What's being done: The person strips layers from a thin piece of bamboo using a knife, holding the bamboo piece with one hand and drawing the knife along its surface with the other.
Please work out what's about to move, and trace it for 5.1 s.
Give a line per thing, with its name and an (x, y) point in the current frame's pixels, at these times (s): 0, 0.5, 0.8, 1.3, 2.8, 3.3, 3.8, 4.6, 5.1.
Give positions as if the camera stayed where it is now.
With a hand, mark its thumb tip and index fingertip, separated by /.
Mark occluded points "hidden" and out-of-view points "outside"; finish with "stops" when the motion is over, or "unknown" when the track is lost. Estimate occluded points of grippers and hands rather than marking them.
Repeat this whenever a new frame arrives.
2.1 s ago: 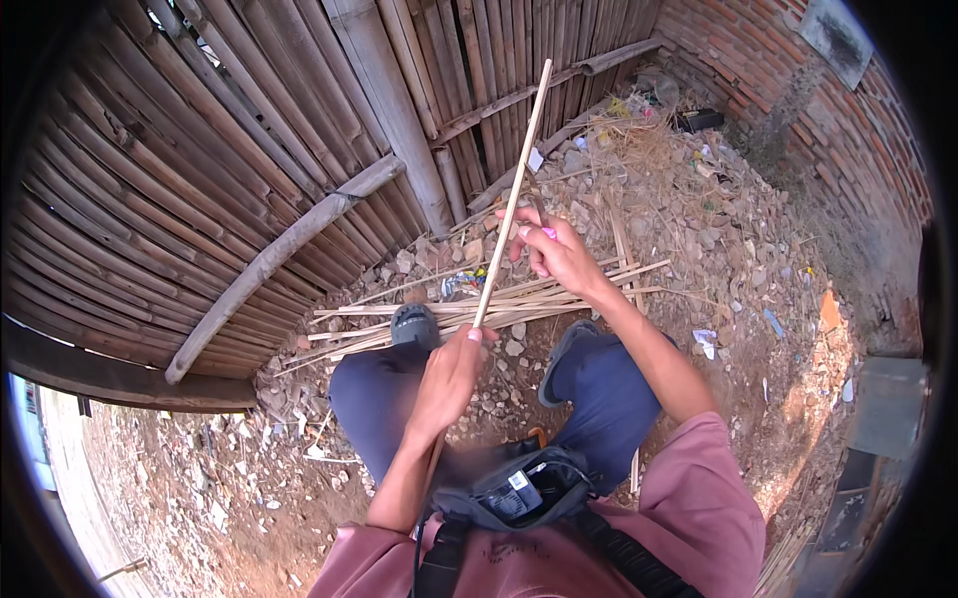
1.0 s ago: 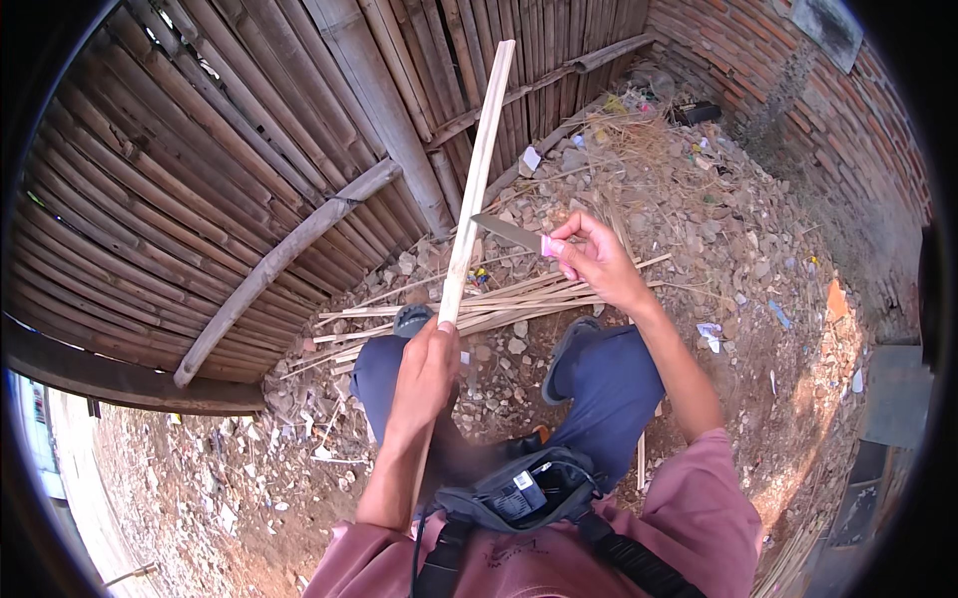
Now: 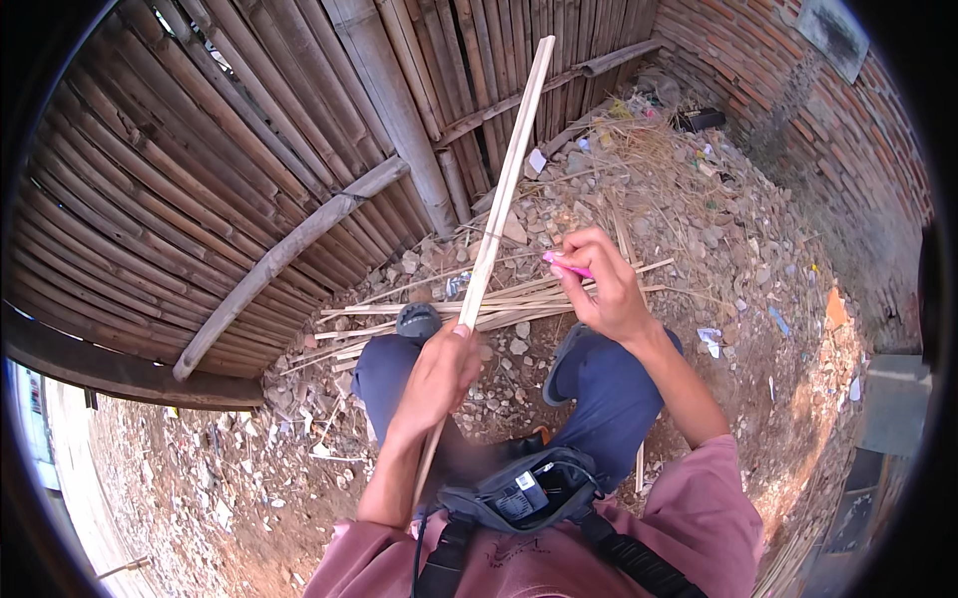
long thin bamboo strip: (482, 274) (482, 265) (480, 263) (479, 259) (476, 260) (475, 264) (479, 260) (466, 267) (461, 273)
knife with pink handle: (536, 253) (544, 232) (500, 259) (492, 264) (485, 259) (512, 196) (502, 247) (490, 255) (474, 274)
left hand: (460, 324)/(469, 353) (464, 306)/(469, 340) (474, 319)/(466, 328) (476, 316)/(462, 327) (474, 323)/(456, 329) (474, 324)/(455, 331) (476, 321)/(467, 326) (458, 304)/(475, 334) (462, 308)/(475, 328)
right hand: (554, 271)/(563, 258) (562, 250)/(570, 237) (509, 272)/(526, 255) (498, 273)/(513, 267) (493, 267)/(510, 264) (519, 205)/(534, 209) (504, 253)/(518, 239) (498, 271)/(505, 250) (499, 282)/(495, 264)

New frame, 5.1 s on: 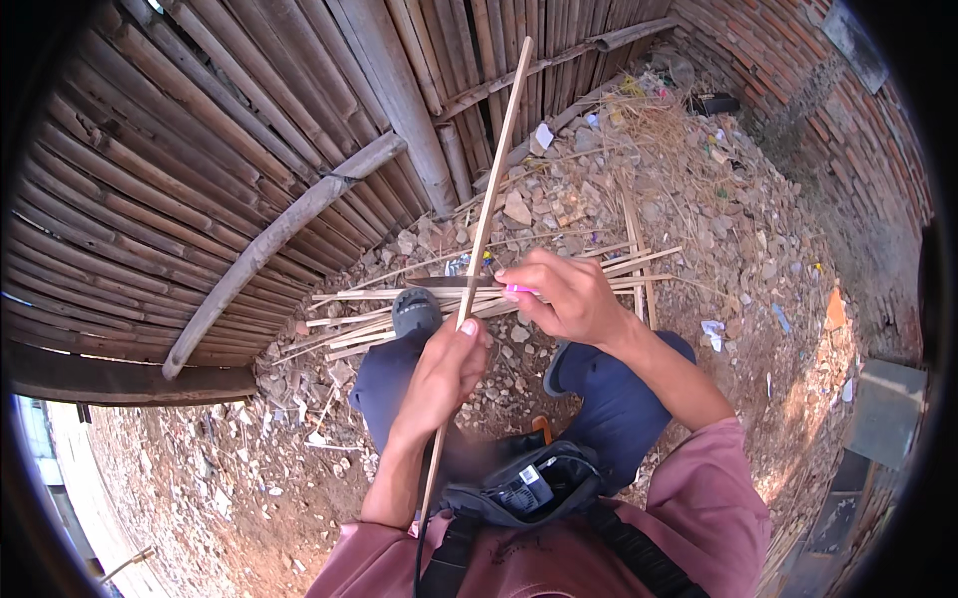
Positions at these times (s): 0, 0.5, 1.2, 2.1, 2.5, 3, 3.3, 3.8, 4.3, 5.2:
knife with pink handle: (488, 283) (514, 251) (511, 330) (519, 222) (506, 263) (504, 267) (526, 219) (506, 269) (503, 268) (503, 276)
right hand: (516, 291)/(513, 274) (521, 267)/(536, 262) (506, 305)/(528, 285) (522, 242)/(541, 239) (510, 273)/(529, 265) (507, 278)/(529, 271) (528, 229)/(548, 230) (512, 275)/(532, 268) stops

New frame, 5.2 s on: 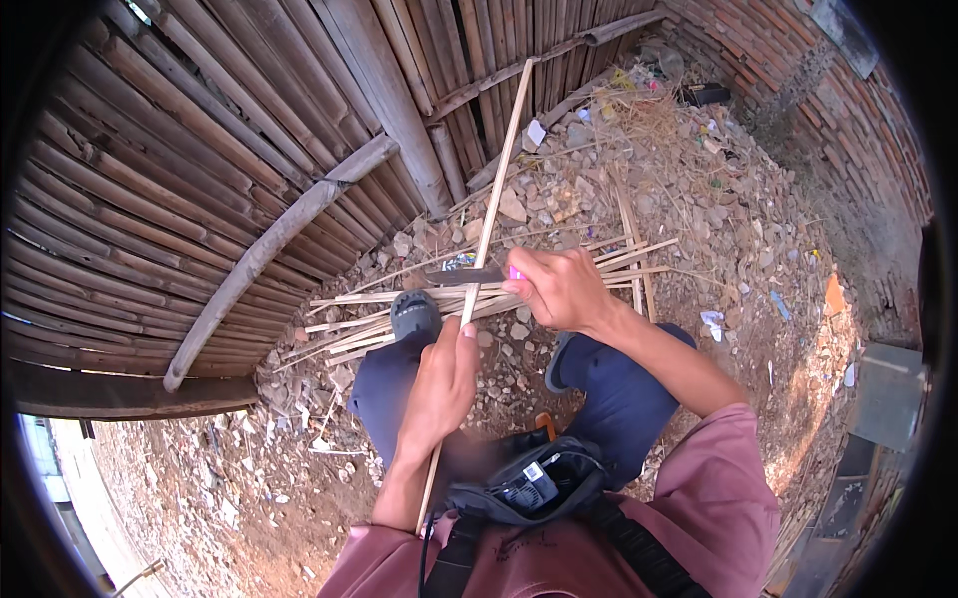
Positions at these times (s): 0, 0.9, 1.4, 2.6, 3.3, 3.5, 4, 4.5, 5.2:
knife with pink handle: (498, 275) (499, 272) (491, 285) (495, 269) (499, 258) (497, 271) (506, 265) (508, 311) (516, 273)
right hand: (503, 278)/(522, 267) (504, 278)/(520, 269) (498, 294)/(513, 283) (497, 282)/(512, 272) (502, 271)/(516, 264) (504, 280)/(518, 266) (520, 277)/(518, 260) (503, 302)/(521, 284) (514, 285)/(532, 271)

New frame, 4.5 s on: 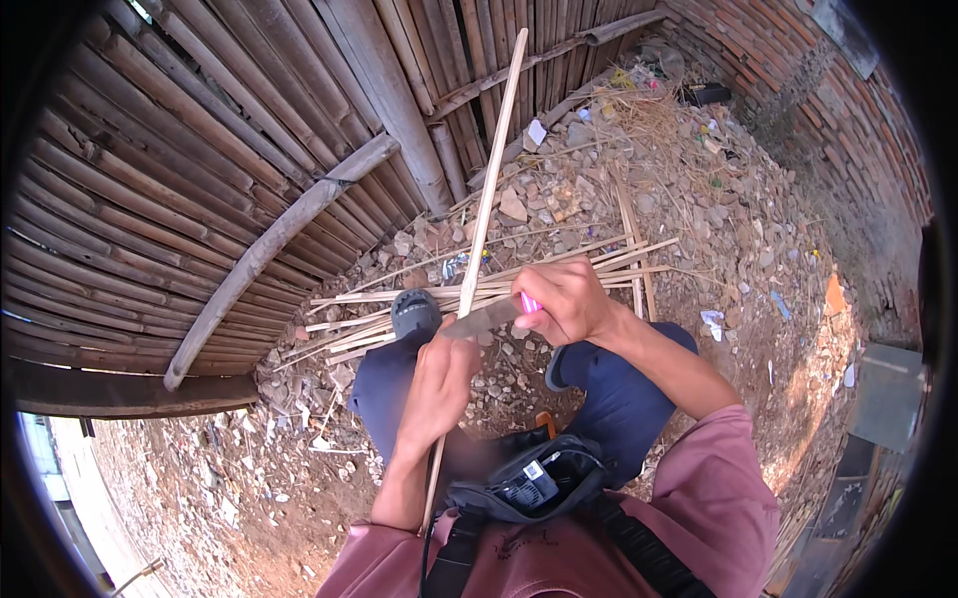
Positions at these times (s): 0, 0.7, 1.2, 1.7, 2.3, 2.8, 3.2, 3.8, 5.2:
knife with pink handle: (509, 309) (517, 272) (512, 255) (508, 261) (519, 237) (504, 265) (513, 311) (500, 267) (507, 265)
right hand: (504, 301)/(521, 282) (515, 283)/(533, 269) (509, 271)/(529, 260) (507, 273)/(527, 264) (514, 252)/(535, 247) (506, 277)/(519, 264) (520, 319)/(524, 292) (501, 283)/(522, 269) (507, 274)/(529, 265)

